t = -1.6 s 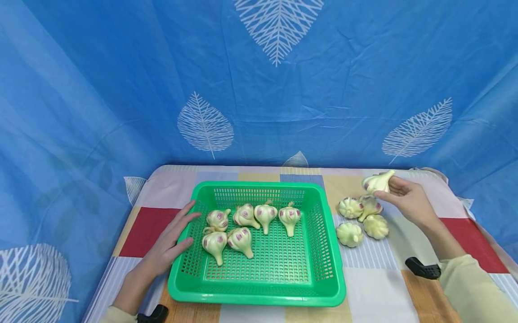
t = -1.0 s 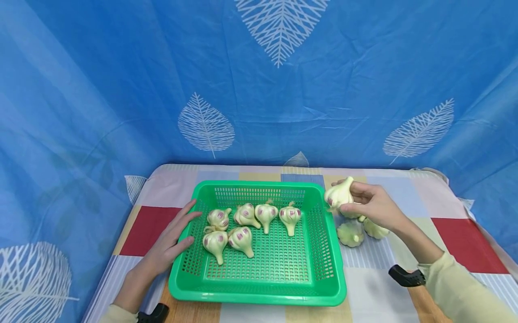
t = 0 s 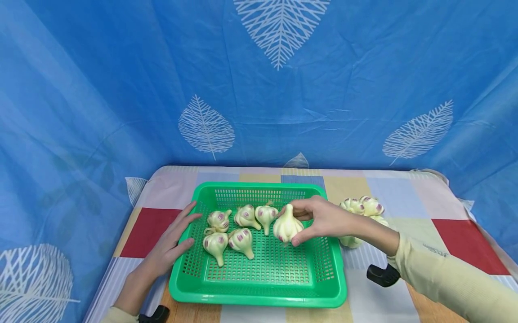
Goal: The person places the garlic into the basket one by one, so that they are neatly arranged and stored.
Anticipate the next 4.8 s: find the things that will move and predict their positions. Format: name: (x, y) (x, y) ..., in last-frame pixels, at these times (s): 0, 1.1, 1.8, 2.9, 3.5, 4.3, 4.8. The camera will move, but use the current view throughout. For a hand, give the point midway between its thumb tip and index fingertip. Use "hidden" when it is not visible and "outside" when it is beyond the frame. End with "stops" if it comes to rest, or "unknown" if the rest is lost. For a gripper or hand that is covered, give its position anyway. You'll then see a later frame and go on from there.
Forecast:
garlic bulb: (287, 226) (269, 243) (266, 242) stops
right hand: (288, 233) (271, 252) (264, 245) (268, 232) (290, 229) (341, 236) (384, 249)

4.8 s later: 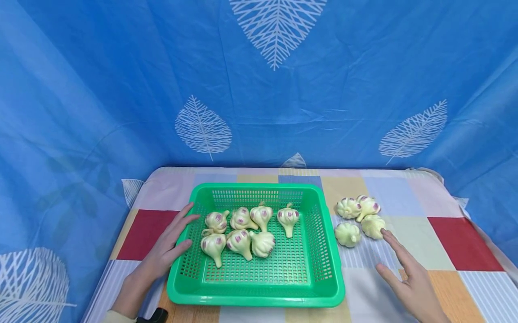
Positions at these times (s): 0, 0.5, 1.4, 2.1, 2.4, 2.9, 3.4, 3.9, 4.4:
garlic bulb: (373, 226) (373, 226) (373, 226) (375, 226) (380, 227) (384, 222) (379, 220) (368, 218) (339, 221)
right hand: (381, 247) (395, 246) (379, 223) (380, 224) (385, 224) (389, 220) (384, 216) (371, 214) (338, 216)

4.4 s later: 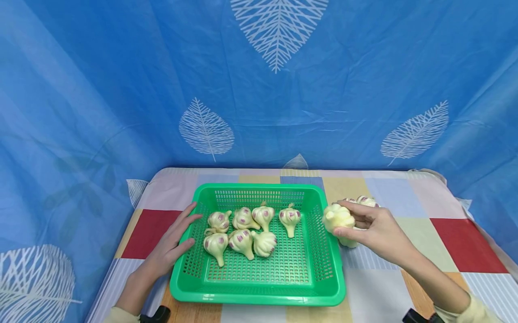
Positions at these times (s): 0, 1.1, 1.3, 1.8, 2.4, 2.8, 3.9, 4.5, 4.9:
garlic bulb: (338, 219) (288, 247) (288, 248) (286, 247) (288, 241) stops
right hand: (338, 215) (287, 253) (286, 256) (287, 252) (292, 245) (292, 243) (349, 235) (383, 241) (389, 225)

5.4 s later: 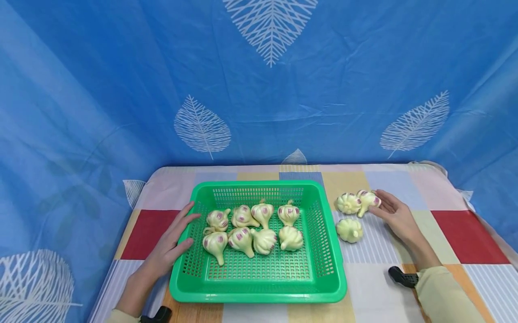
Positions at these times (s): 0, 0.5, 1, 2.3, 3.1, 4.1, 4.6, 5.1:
garlic bulb: (368, 200) (367, 201) (371, 202) (341, 197) (284, 215) (230, 250) (215, 266) (212, 276)
right hand: (378, 198) (371, 198) (375, 199) (343, 194) (283, 215) (227, 255) (213, 272) (211, 280)

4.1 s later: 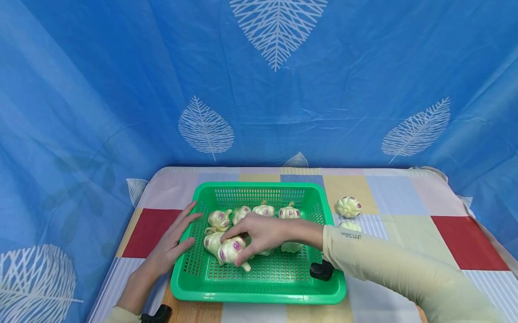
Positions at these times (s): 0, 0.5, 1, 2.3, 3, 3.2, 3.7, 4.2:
garlic bulb: (231, 250) (217, 266) (213, 275) (221, 273) stops
right hand: (229, 255) (214, 271) (212, 280) (224, 243) (261, 226) (275, 221) (305, 216) (339, 217)

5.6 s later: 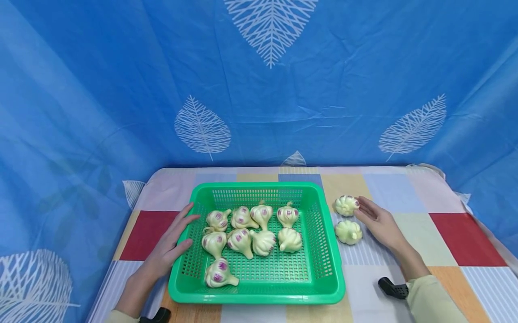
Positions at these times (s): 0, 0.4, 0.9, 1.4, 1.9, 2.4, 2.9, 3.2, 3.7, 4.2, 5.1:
garlic bulb: (346, 205) (345, 201) (345, 201) (350, 197) (352, 189) (331, 200) (295, 219) (277, 236) (253, 263) (247, 273) (244, 273)
right hand: (360, 203) (344, 199) (343, 200) (348, 197) (350, 190) (328, 200) (293, 224) (273, 242) (252, 271) (249, 281) (239, 255)

